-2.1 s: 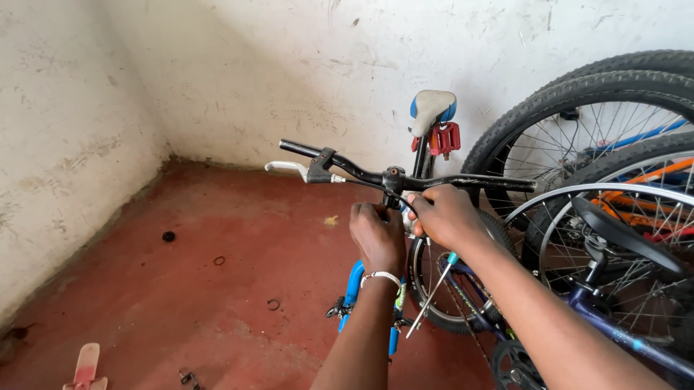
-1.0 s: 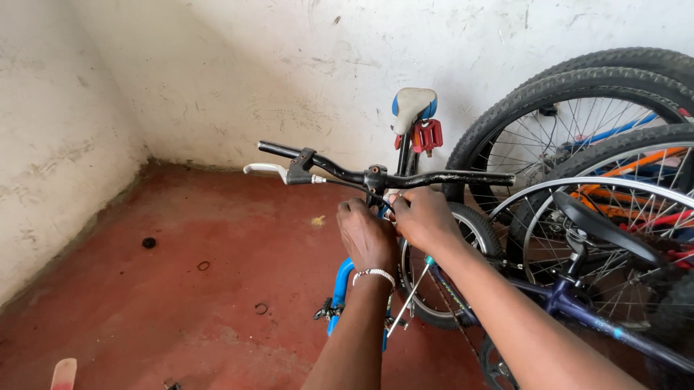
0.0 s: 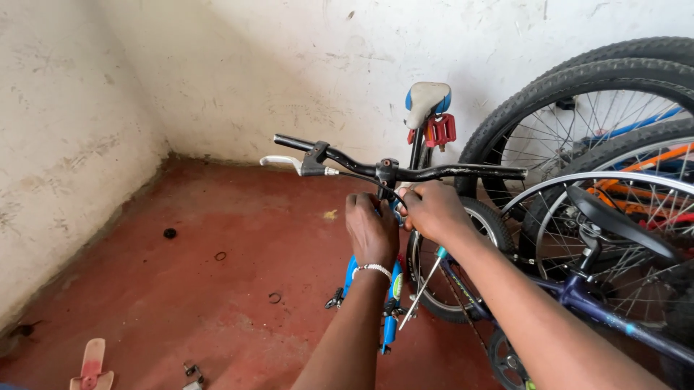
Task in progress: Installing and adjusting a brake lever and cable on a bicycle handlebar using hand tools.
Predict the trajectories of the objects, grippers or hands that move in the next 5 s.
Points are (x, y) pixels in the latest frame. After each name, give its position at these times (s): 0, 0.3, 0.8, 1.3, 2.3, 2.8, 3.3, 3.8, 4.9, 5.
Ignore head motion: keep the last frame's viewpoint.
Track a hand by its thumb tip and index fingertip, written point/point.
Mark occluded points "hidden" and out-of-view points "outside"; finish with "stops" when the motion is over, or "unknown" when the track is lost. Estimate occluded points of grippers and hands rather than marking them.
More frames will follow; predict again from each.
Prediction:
teal-handled screwdriver: (437, 263) (434, 264) (432, 262) (434, 261) (440, 258) (435, 259) (435, 257) (433, 257) (456, 267) (458, 267)
left hand: (385, 204)/(378, 211) (384, 204)/(376, 208) (385, 206)/(377, 206) (387, 206)/(378, 204) (385, 205)/(378, 209) (385, 208)/(373, 205) (386, 206)/(380, 208) (390, 207)/(376, 201) (361, 216)/(362, 210) (355, 221)/(356, 217)
right hand: (401, 194)/(403, 219) (398, 194)/(399, 219) (402, 189)/(404, 209) (403, 190)/(407, 213) (408, 194)/(407, 214) (402, 197)/(399, 211) (409, 196)/(407, 211) (406, 194)/(409, 205) (423, 191)/(431, 218) (420, 186)/(428, 216)

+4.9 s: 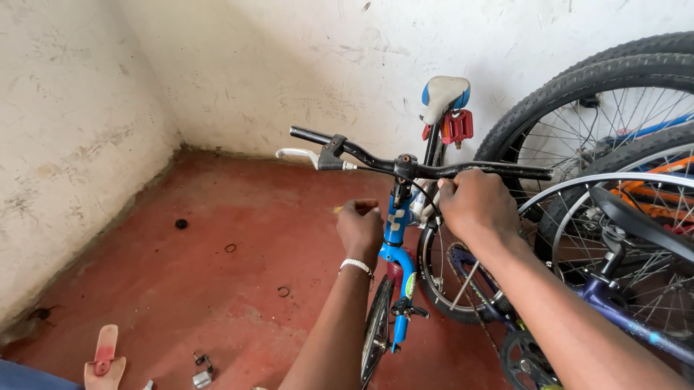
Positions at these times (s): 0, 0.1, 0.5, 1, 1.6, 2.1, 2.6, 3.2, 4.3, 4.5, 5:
small blue and white bicycle: (402, 202) (401, 203) (395, 252) (395, 252) (395, 252) (395, 252) (395, 252) (395, 252) (395, 252) (404, 199) (367, 205)
teal-handled screwdriver: (475, 268) (478, 268) (334, 254) outside outside outside outside hidden hidden hidden hidden
orange-handled pliers: hidden hidden hidden outside outside hidden outside (377, 282) (376, 226) (386, 230) (373, 231)
left hand: (377, 212)/(378, 207) (371, 217)/(372, 214) (302, 192)/(343, 241) outside outside outside outside (367, 274)/(367, 283) (346, 221)/(358, 218) (356, 247)/(362, 251) (378, 258)/(364, 253)
right hand: (443, 189)/(451, 217) (440, 183)/(449, 214) (300, 156)/(296, 187) outside outside outside outside (377, 297)/(371, 290) (375, 211)/(367, 210) (383, 217)/(361, 229) (375, 219)/(350, 243)

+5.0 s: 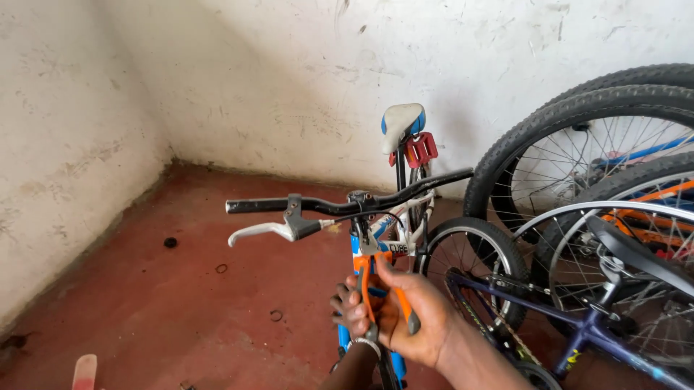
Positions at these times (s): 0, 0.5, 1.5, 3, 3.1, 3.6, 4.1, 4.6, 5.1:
small blue and white bicycle: (364, 229) (401, 227) (404, 232) (412, 229) (416, 229) (430, 245) (433, 255) (434, 244) (430, 235)
orange-handled pliers: (377, 276) (414, 272) (426, 277) (437, 280) (444, 283) (484, 269) (459, 251) (443, 256) (427, 241)
left hand: (377, 290)/(362, 284) (385, 281)/(387, 280) (392, 277)/(388, 283) (407, 288)/(396, 288) (416, 281)/(395, 276) (424, 247)/(408, 249) stops
right hand: (377, 258)/(351, 284) (415, 259)/(389, 275) (417, 262)/(398, 276) (438, 262)/(408, 281) (442, 277)/(415, 290) (477, 295)/(463, 286) (468, 277)/(461, 254) (451, 275)/(441, 250) (436, 260)/(430, 254)

